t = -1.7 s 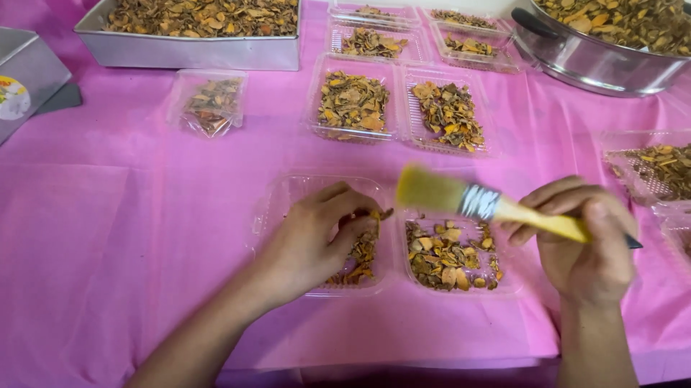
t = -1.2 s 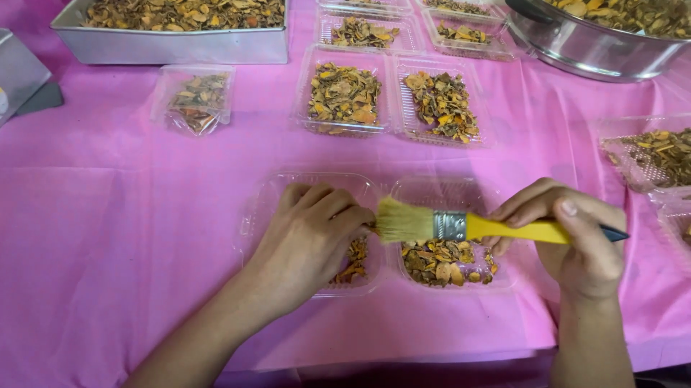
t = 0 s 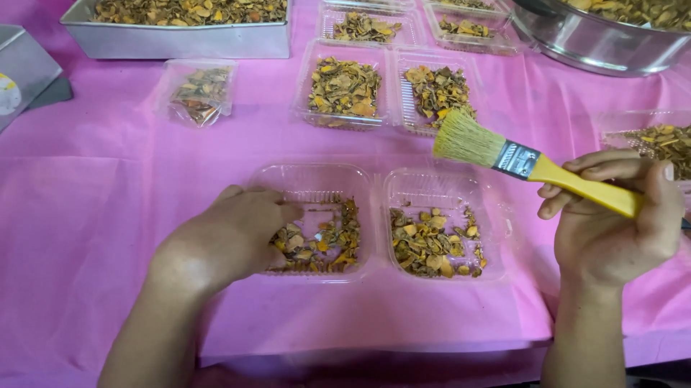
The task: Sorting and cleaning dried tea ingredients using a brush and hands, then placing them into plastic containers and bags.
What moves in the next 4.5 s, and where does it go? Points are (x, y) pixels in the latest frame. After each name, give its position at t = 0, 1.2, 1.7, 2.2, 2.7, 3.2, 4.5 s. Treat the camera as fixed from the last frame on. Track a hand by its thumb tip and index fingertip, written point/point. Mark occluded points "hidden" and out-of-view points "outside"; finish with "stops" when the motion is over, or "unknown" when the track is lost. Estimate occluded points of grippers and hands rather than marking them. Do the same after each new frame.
yellow-handled brush: (548, 172) (532, 180) (529, 185) (525, 192) (521, 194) (511, 200) (519, 170)
left hand: (269, 259)/(294, 234) (336, 214)/(341, 202) (235, 248)/(287, 237) (310, 207)/(327, 209) (345, 246)/(362, 208) (351, 210)/(349, 209) (419, 232)/(428, 206)
right hand: (661, 167)/(589, 179) (639, 170)/(573, 185) (629, 197)/(571, 187) (628, 188)/(569, 194) (625, 203)/(562, 194) (614, 189)/(548, 200) (610, 185)/(557, 174)

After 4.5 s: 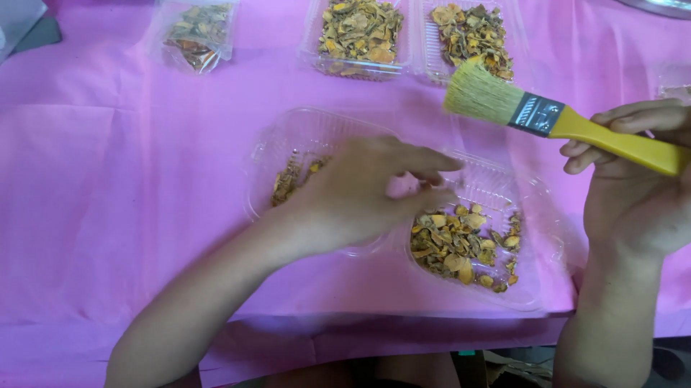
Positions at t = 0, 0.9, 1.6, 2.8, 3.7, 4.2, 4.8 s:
yellow-handled brush: (570, 125) (540, 149) (511, 184) (569, 123) (548, 145) (543, 151) (517, 194)
pinch of dried tea pieces: hidden (378, 180) (362, 165) (401, 163) hidden hidden hidden
left hand: (451, 195)/(460, 166) (355, 217)/(371, 212) (359, 176)/(379, 169) (408, 172)/(421, 165) (360, 245)/(390, 181) (366, 212)/(371, 215) (355, 165)/(372, 158)
right hand: (690, 144)/(617, 130) (672, 167)/(579, 143) (581, 170)/(535, 180) (685, 131)/(614, 131) (681, 162)/(590, 139) (665, 159)/(582, 146) (619, 160)/(537, 192)

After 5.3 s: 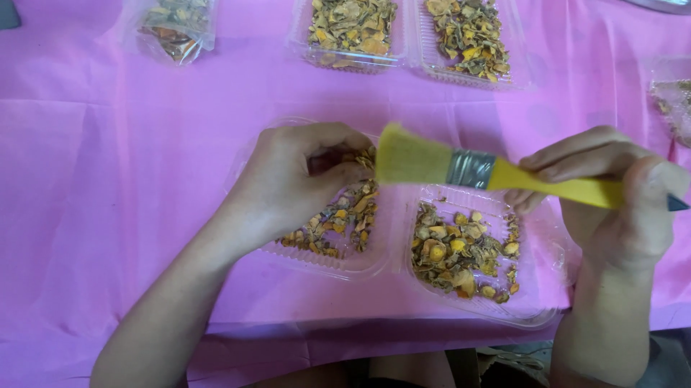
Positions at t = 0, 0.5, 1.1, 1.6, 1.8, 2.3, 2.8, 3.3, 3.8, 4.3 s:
yellow-handled brush: (520, 178) (562, 128) (556, 139) (554, 142) (553, 147) (542, 165) (525, 182) (577, 117) (580, 123) (569, 120)
clear plastic clamshell container: (399, 221) (399, 221) (399, 221) (399, 221) (399, 221) (399, 221) (399, 221) (399, 221) (399, 205) (401, 184)
pinch of dried tea pieces: (364, 160) (452, 204) hidden hidden hidden hidden hidden hidden hidden hidden
pinch of dried tea pieces: hidden hidden hidden hidden hidden (370, 189) (383, 151) hidden hidden hidden
left hand: (355, 171)/(376, 163) (450, 198)/(466, 185) (298, 231)/(325, 193) (368, 242)/(378, 189) (358, 237)/(368, 212) (375, 193)/(369, 206) (381, 159)/(397, 149) (469, 240)/(469, 227) (447, 303)/(433, 269) (442, 279)/(422, 246)
right hand: (641, 168)/(547, 186) (688, 154)/(613, 129) (681, 158)/(610, 135) (675, 159)/(607, 135) (684, 159)/(604, 140) (663, 130)/(577, 159) (650, 143)/(557, 173) (682, 135)/(630, 122) outside/(635, 125) (682, 144)/(620, 122)

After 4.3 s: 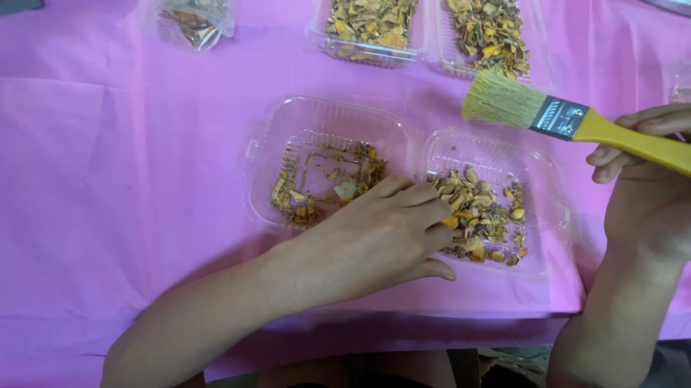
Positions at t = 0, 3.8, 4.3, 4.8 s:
yellow-handled brush: (588, 125) (582, 140) (586, 162) (622, 208)
clear plastic clamshell container: (416, 183) (412, 211) stops
clear plastic zip pouch: hidden hidden (263, 37) (353, 43)
right hand: outside/(641, 130) (643, 113)/(573, 166) (608, 120)/(562, 129) (489, 77)/outside

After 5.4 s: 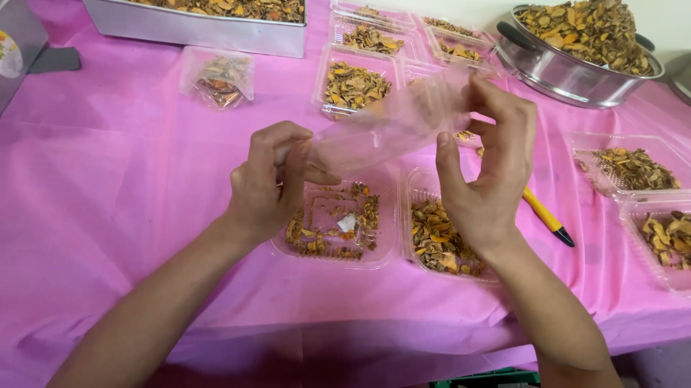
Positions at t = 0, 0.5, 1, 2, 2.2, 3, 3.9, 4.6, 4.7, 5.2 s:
clear plastic zip pouch: (391, 124) (386, 132) (387, 142) (400, 152) (403, 150) (403, 152) (391, 148) (368, 133) (369, 132) (372, 141)
left hand: (303, 151)/(302, 140) (301, 147)/(300, 136) (330, 162)/(318, 143) (337, 187)/(337, 168) (336, 189)/(336, 169) (335, 190)/(336, 170) (311, 164)/(322, 151) (300, 132)/(279, 115) (311, 136)/(288, 118) (319, 149)/(291, 129)
right hand: (448, 127)/(478, 82) (447, 139)/(476, 102) (435, 143)/(476, 116) (439, 140)/(487, 127) (440, 140)/(490, 126) (440, 142)/(492, 121) (446, 145)/(451, 137) (439, 146)/(434, 135) (436, 147)/(431, 133) (438, 147)/(415, 144)

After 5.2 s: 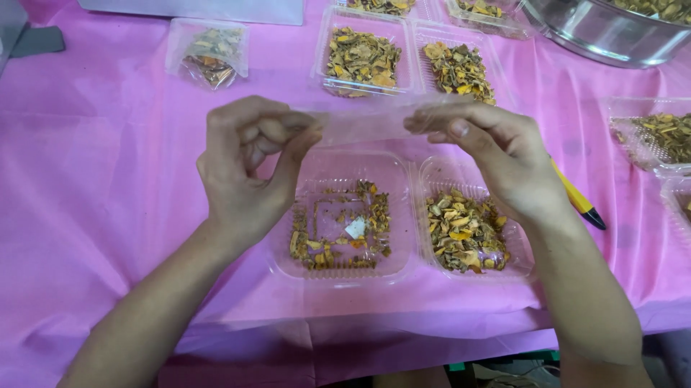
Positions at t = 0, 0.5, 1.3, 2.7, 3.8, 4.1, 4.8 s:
clear plastic zip pouch: (373, 121) (383, 130) (382, 107) (390, 104) (371, 160) (376, 173) (390, 173)
handful of dried tea pieces: hidden hidden hidden hidden hidden (460, 226) (464, 199)
left hand: (313, 133)/(276, 112) (336, 161)/(298, 120) (315, 140)/(297, 120) (314, 135)/(300, 96) (373, 199)/(351, 130) (368, 194)/(363, 143) (359, 177)/(369, 151)
right hand: (450, 124)/(423, 122) (452, 145)/(446, 142) (424, 172)/(432, 157) (435, 169)/(448, 155) (435, 228)/(443, 185) (489, 269)/(448, 217) (467, 217)/(444, 192)

